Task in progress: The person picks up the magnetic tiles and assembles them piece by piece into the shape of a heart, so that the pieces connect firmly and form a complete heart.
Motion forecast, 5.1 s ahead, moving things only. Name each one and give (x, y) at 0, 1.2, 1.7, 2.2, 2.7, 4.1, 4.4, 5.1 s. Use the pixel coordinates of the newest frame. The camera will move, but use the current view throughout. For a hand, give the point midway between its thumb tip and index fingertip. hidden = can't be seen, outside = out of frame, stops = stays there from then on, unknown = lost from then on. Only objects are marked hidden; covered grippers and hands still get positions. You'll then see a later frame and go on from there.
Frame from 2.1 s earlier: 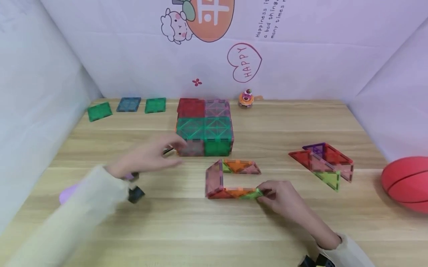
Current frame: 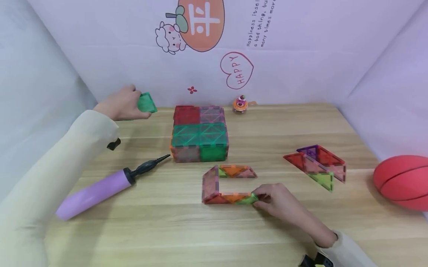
pink, orange and lime magnetic tile assembly: (229, 186) (228, 194) (227, 195) (229, 198) (238, 202) (239, 199) stops
teal-green square magnetic tile: (146, 103) (236, 180) (235, 178) (236, 180) (237, 185) (240, 188) (244, 188) (243, 188)
blue square magnetic tile: (126, 112) (126, 112) (126, 112) (126, 112) (126, 112) (126, 112) (127, 113) (133, 123)
left hand: (150, 109) (240, 180) (239, 176) (232, 173) (227, 171) (132, 115) (130, 123) (135, 128)
right hand: (256, 202) (254, 202) (257, 197) (261, 179) (250, 170) (252, 190) stops

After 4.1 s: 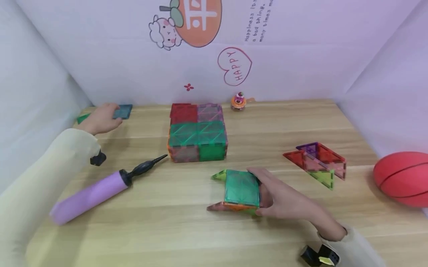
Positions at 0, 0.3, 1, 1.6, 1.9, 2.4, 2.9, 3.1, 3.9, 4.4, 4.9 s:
blue square magnetic tile: (122, 112) (122, 112) (129, 123) (131, 126) (132, 127) (131, 122) (142, 122) (154, 137) (216, 189) stops
left hand: (126, 115) (125, 123) (130, 129) (134, 128) (133, 130) (133, 124) (149, 122) (161, 134) (223, 183) stops

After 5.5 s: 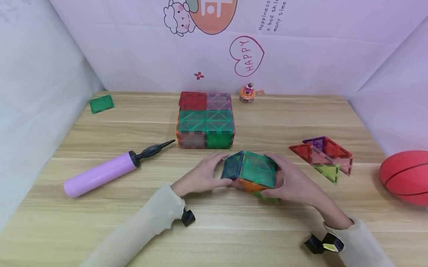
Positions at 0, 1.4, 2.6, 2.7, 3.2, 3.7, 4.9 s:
pink, orange and lime magnetic tile assembly: (253, 183) (264, 148) (246, 118) (245, 118) (255, 120) stops
multicolored magnetic tile box: (205, 121) (205, 121) (205, 121) (208, 121) (218, 123) stops
red, pink and lime trapezoid of tiles: (318, 159) (318, 159) (318, 159) (318, 159) (318, 159) (318, 159) (288, 164)
left hand: (235, 167) (251, 136) (187, 110) (187, 113) (198, 121) stops
right hand: (266, 173) (280, 148) (256, 118) (255, 118) (266, 121) (276, 131) (299, 166)

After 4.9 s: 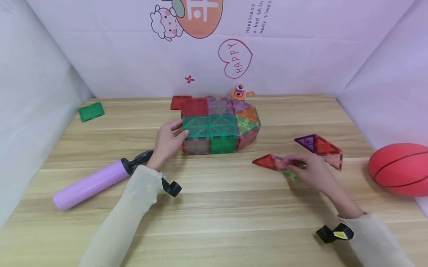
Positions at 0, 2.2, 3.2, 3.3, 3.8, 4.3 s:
red, pink and lime trapezoid of tiles: (279, 163) (236, 172) (228, 172) (229, 172) (222, 168) (217, 168)
green square magnetic tile: (92, 112) (101, 115) (121, 113) (134, 126) (192, 176) (196, 176)
left hand: (189, 125) (98, 122) (126, 118) (137, 128) (197, 175) (206, 175)
right hand: (290, 165) (247, 173) (239, 172) (238, 171) (232, 167) (227, 166)

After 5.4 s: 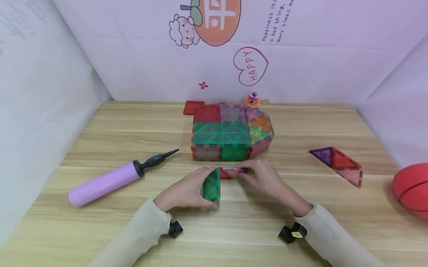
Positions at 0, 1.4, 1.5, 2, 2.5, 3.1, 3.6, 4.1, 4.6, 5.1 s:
purple, red and pink trapezoid of tiles: (341, 162) (330, 165) (320, 171) (252, 198) (232, 202) stops
left hand: (223, 186) (221, 186) (221, 186) (221, 185) (221, 186) (219, 185) (219, 185) (218, 185) (215, 186) (214, 186)
right hand: (241, 173) (336, 164) (326, 170) (257, 197) (235, 201) (239, 132) (235, 144) (229, 116) (219, 95) (214, 108)

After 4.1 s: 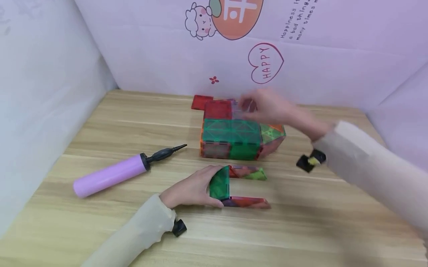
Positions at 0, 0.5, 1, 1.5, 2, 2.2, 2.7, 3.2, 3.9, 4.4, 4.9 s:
light purple square magnetic tile: hidden hidden hidden hidden (227, 100) (231, 92) (254, 87) (271, 153) (274, 188) stops
left hand: (230, 185) (227, 185) (225, 185) (225, 186) (227, 186) (230, 188) (230, 187) (231, 185) (234, 185) (233, 184) (226, 177)
right hand: (246, 114) (232, 91) (224, 105) (226, 105) (228, 100) (230, 93) (255, 89) (275, 152) (277, 187) (272, 189) (270, 190)

